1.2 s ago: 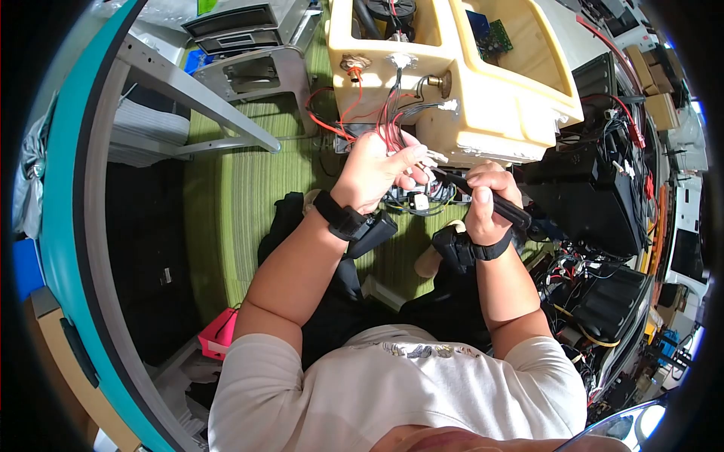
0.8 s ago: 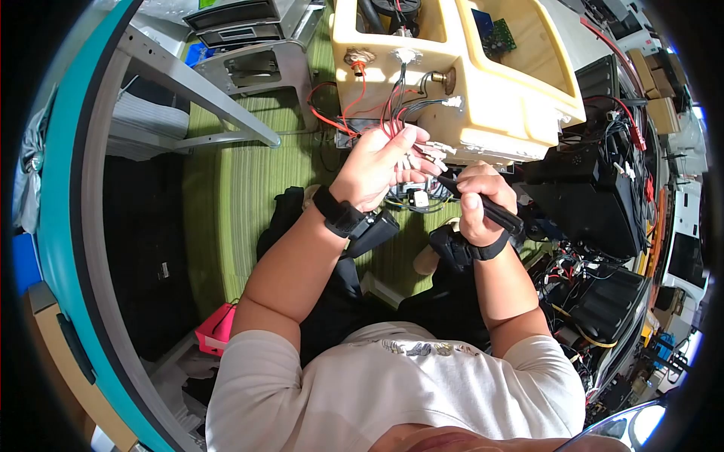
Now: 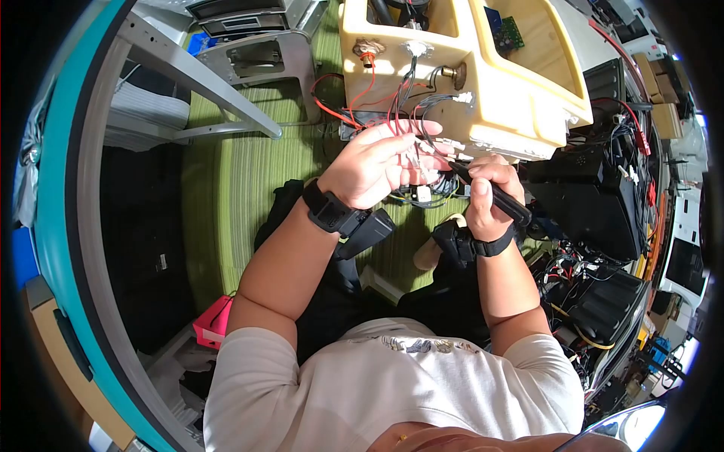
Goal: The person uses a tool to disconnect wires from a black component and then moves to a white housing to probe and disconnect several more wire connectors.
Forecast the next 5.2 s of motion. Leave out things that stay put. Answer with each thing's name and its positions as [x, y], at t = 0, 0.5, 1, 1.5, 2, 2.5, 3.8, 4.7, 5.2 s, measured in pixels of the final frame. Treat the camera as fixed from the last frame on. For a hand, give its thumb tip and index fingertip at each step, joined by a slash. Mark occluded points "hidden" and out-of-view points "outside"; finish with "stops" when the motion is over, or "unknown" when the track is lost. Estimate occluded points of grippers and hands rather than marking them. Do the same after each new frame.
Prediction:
black-handled screwdriver: [488, 191] [481, 195] [474, 197] [471, 195] [473, 198] [503, 187] [523, 194] [532, 198] [522, 198]
wire bundle with white connectors: [409, 130] [413, 130] [413, 128] [419, 128] [421, 129] [426, 129] [426, 122] [409, 101] [402, 109]
left hand: [410, 132]/[436, 128] [414, 134]/[434, 134] [412, 131]/[435, 134] [413, 130]/[439, 132] [410, 127]/[440, 132] [400, 117]/[440, 131] [378, 98]/[406, 106] [371, 103]/[380, 85] [376, 115]/[382, 104]
right hand: [471, 175]/[474, 175] [458, 180]/[464, 183] [450, 182]/[458, 186] [441, 182]/[453, 181] [446, 180]/[455, 182] [482, 171]/[490, 170] [509, 179]/[512, 177] [523, 185]/[524, 182] [512, 185]/[516, 182]

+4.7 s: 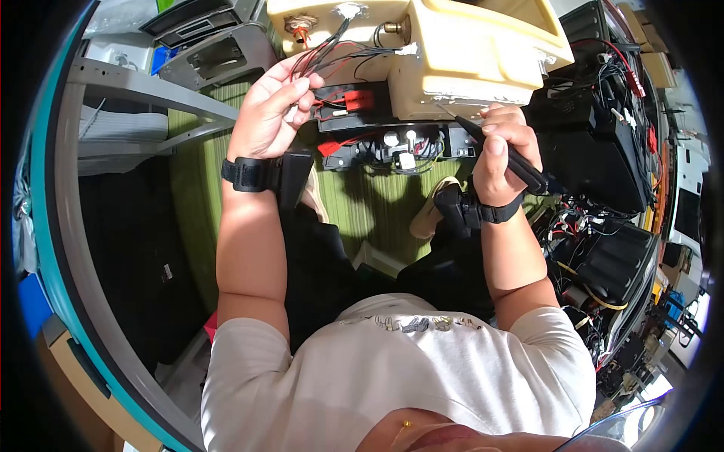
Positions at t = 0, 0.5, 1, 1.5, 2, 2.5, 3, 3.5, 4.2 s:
black-handled screwdriver: [501, 149] [490, 150] [488, 163] [501, 170] [428, 158] [376, 156] [366, 155] [372, 160] [382, 179]
wire bundle with white connectors: [305, 66] [310, 76] [344, 90] stops
red power connector with cable: [358, 101] [358, 101] [358, 101] [370, 102] [356, 128] [322, 139] [315, 139] [323, 127] [338, 106]
left hand: [303, 78]/[314, 57] [316, 88]/[324, 76] [333, 97]/[342, 97] [355, 113]/[353, 88] [333, 137]/[340, 118] [319, 147]/[329, 124] [314, 146]/[325, 124] [320, 138]/[329, 114] [282, 136]/[291, 129]
right hand: [487, 135]/[489, 132] [474, 136]/[480, 133] [470, 149]/[474, 148] [479, 155]/[486, 157] [405, 160]/[411, 153] [372, 162]/[365, 148] [364, 162]/[356, 143] [366, 169]/[360, 150] [375, 185]/[371, 168]

